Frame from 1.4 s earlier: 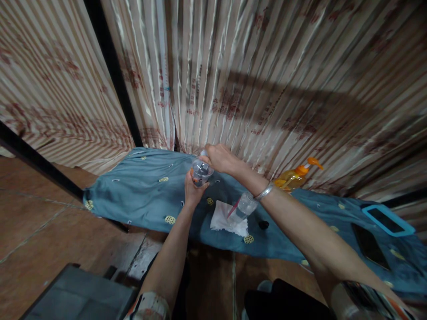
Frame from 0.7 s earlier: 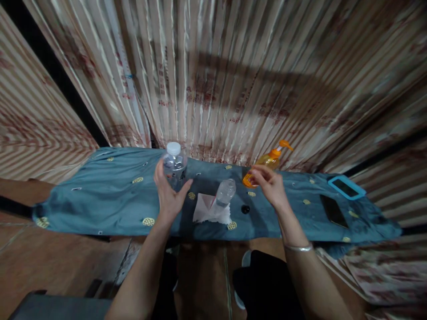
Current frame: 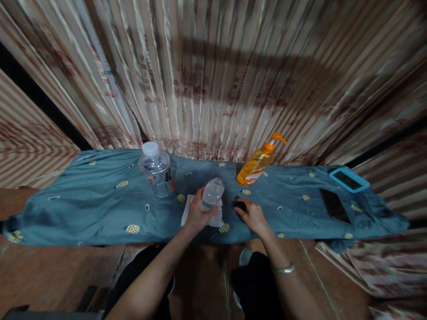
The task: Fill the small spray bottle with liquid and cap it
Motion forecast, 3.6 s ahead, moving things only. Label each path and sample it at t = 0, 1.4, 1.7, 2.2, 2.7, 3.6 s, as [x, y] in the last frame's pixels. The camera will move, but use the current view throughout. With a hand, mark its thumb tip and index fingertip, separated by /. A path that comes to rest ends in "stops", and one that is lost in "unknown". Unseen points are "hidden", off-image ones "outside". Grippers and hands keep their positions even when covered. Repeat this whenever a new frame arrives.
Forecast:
black bottle cap: [240, 206] [215, 184] stops
right hand: [236, 208]/[235, 202] [218, 190]/[209, 179] [214, 189]/[214, 180] [217, 189]/[213, 183] [214, 189]/[221, 183] [213, 190]/[218, 187]

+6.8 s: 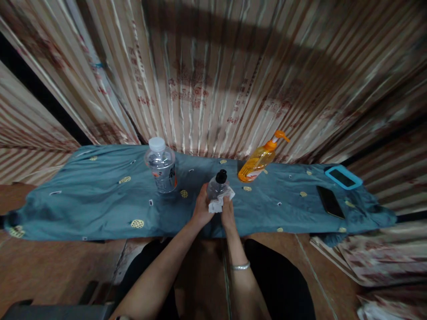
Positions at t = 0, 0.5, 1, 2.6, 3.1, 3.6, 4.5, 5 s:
small clear bottle with pink label: hidden [217, 188] [218, 189] [218, 187] [219, 191] [217, 194] [207, 177] [248, 182]
black bottle cap: hidden [223, 178] [224, 178] [221, 175] [224, 180] [220, 181] [201, 157] [252, 169]
white paper tissue: hidden [227, 192] [228, 191] [229, 195] [228, 207] [222, 209] [211, 207] [211, 207]

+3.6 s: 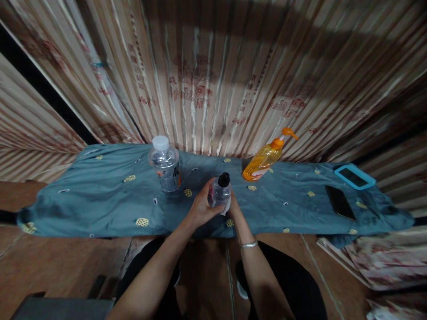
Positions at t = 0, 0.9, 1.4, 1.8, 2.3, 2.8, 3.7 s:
small clear bottle with pink label: [221, 193] [211, 176] [252, 181] [261, 179] stops
black bottle cap: [224, 180] [204, 155] [258, 168] [273, 164] stops
white paper tissue: [225, 208] [215, 207] [215, 207] [215, 207] [215, 207] [215, 207] [219, 200]
left hand: [223, 207]/[217, 180] [221, 182]/[203, 167] [261, 195]/[248, 176] [264, 195]/[251, 176] [265, 196]/[252, 176] [245, 189]/[232, 167] [185, 174]/[164, 159]
right hand: [220, 181]/[220, 178] [210, 198]/[221, 174] [248, 192]/[249, 186] [255, 190]/[259, 188] [256, 187]/[261, 183] [245, 202]/[246, 198] [222, 195]/[215, 192]

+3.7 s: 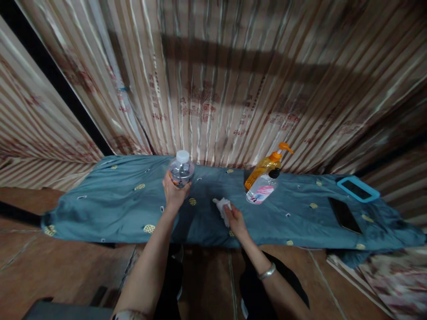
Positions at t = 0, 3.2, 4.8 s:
large clear bottle with white cap: [181, 172] [205, 185] [208, 182]
white paper tissue: [223, 209] [214, 178] [217, 183]
left hand: [192, 183]/[174, 169] [213, 193]/[202, 179] [213, 197]/[200, 177]
right hand: [225, 204]/[219, 202] [220, 182]/[214, 173] [219, 174]/[210, 173]

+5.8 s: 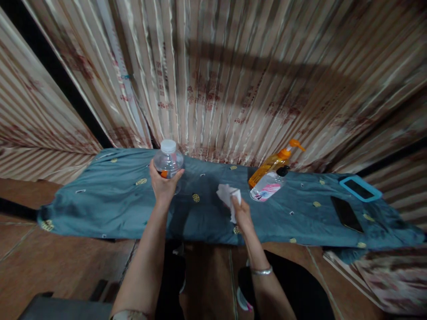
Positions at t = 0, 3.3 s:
white paper tissue: [230, 198] [191, 205]
left hand: [183, 171]/[156, 158] [236, 205]/[240, 201]
right hand: [230, 195]/[225, 193] [180, 219]/[172, 209]

